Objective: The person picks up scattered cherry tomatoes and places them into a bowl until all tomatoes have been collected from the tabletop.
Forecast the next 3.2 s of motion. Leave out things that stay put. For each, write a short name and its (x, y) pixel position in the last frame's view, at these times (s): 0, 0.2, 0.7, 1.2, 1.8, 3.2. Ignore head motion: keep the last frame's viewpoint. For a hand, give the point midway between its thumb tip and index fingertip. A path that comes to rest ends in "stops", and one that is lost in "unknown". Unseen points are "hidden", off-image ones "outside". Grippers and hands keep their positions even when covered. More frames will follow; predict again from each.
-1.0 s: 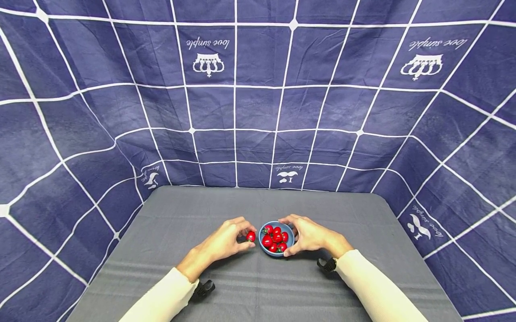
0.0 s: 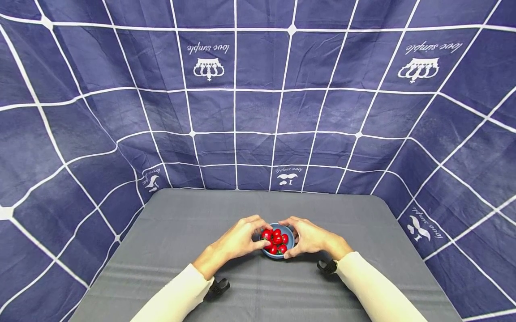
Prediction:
red cherry tomato: (266, 234) (269, 233) (273, 229) (279, 226) (281, 225) (283, 230)
left hand: (268, 241) (270, 239) (275, 235) (281, 231) (282, 230) (276, 230)

